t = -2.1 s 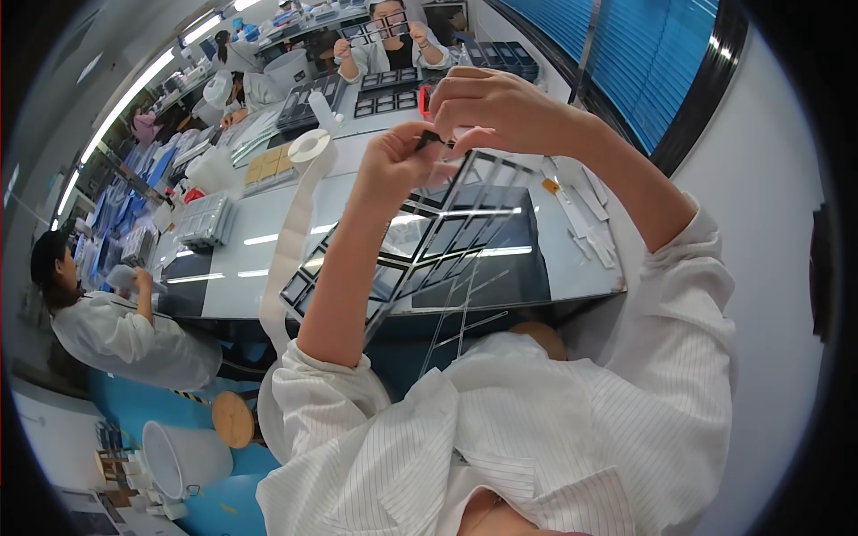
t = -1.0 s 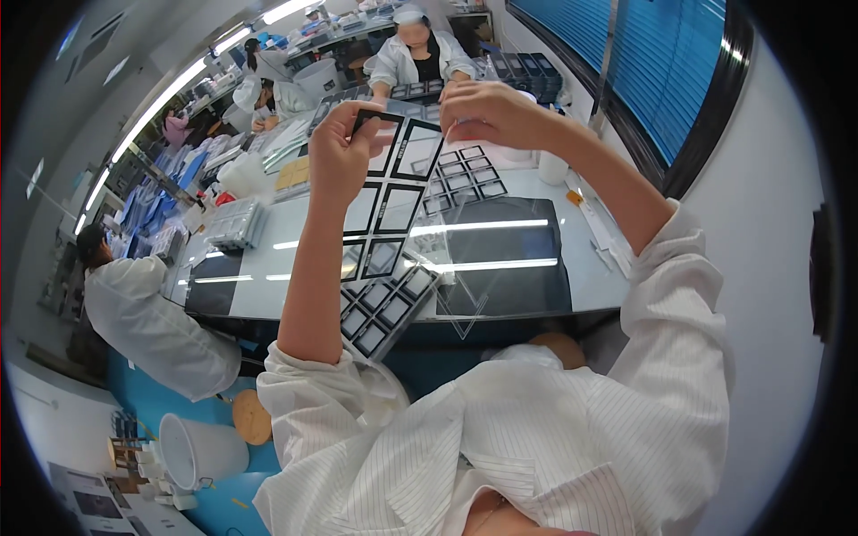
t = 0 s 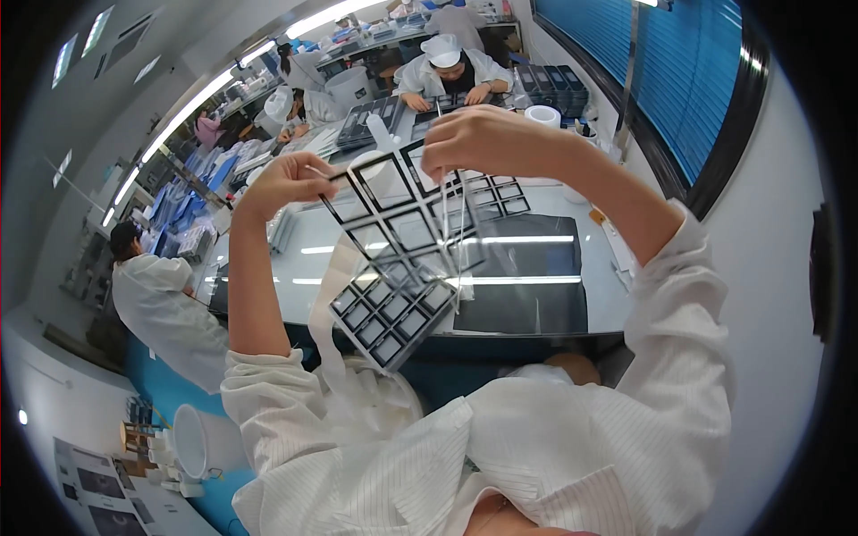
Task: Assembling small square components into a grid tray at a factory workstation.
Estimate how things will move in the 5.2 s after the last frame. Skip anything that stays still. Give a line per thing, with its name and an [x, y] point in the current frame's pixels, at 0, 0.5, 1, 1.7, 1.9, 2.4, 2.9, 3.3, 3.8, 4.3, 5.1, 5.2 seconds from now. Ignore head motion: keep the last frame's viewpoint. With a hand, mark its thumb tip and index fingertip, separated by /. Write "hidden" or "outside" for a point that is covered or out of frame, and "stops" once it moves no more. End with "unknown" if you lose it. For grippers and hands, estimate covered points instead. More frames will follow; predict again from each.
clear sheet printed with black frames: [399, 214] [403, 233] [346, 209] outside outside outside [279, 514] [363, 376] [464, 263] [546, 173] [575, 167] [578, 167]
clear plastic lattice trim: [459, 241] [470, 297] [460, 332] [340, 461] [263, 519] hidden hidden hidden hidden hidden hidden hidden
left hand: [328, 174]/[328, 165] [419, 175]/[420, 173] [327, 152]/[321, 154] outside outside outside [261, 520]/[257, 518] [337, 382]/[321, 379] [451, 243]/[440, 235] [478, 238]/[478, 229] [507, 233]/[505, 233] [513, 229]/[512, 227]
right hand: [441, 176]/[436, 170] [460, 227]/[460, 216] [508, 278]/[509, 264] [255, 443]/[259, 435] [243, 499]/[252, 491] [276, 514]/[271, 505] [275, 518]/[253, 509] [373, 355]/[369, 343] [479, 244]/[471, 227] [572, 139]/[568, 128] [607, 151]/[606, 142] [607, 150]/[606, 141]

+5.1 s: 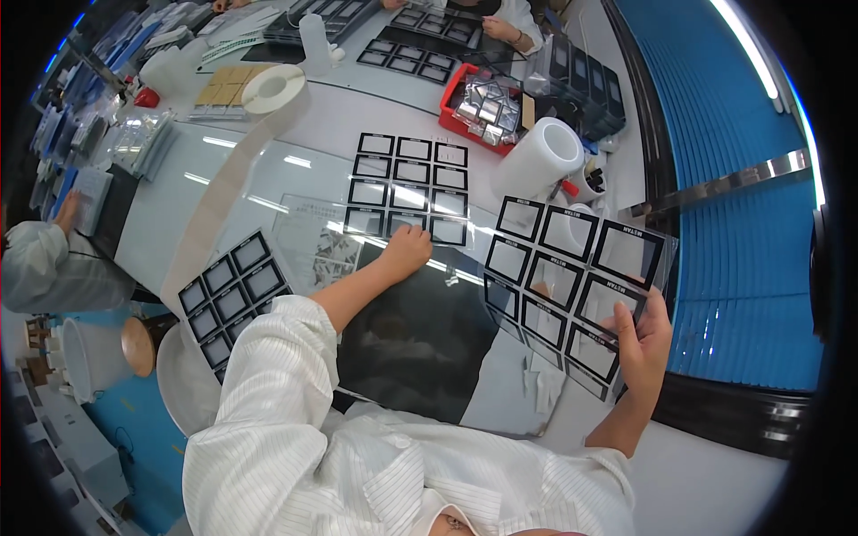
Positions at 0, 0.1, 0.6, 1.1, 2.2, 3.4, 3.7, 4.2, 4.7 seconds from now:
clear sheet printed with black frames: [563, 281] [566, 282] [569, 286] [565, 284] [568, 300] [439, 280] [437, 273] stops
clear sheet printed with black frames: [409, 186] [409, 186] [409, 186] [407, 185] [420, 237] [433, 287] hidden hidden hidden
left hand: [423, 251]/[420, 250] [433, 251]/[433, 248] [458, 255]/[455, 253] [466, 255]/[463, 253] [459, 314]/[461, 309] [372, 283]/[352, 288] [370, 278]/[349, 282] stops
right hand: [621, 307]/[628, 282] [621, 303]/[630, 279] [626, 306]/[633, 284] [624, 305]/[633, 283] [647, 332]/[658, 301] [503, 279]/[512, 270] [500, 274]/[506, 267] [496, 271]/[504, 264] [496, 277]/[506, 273]

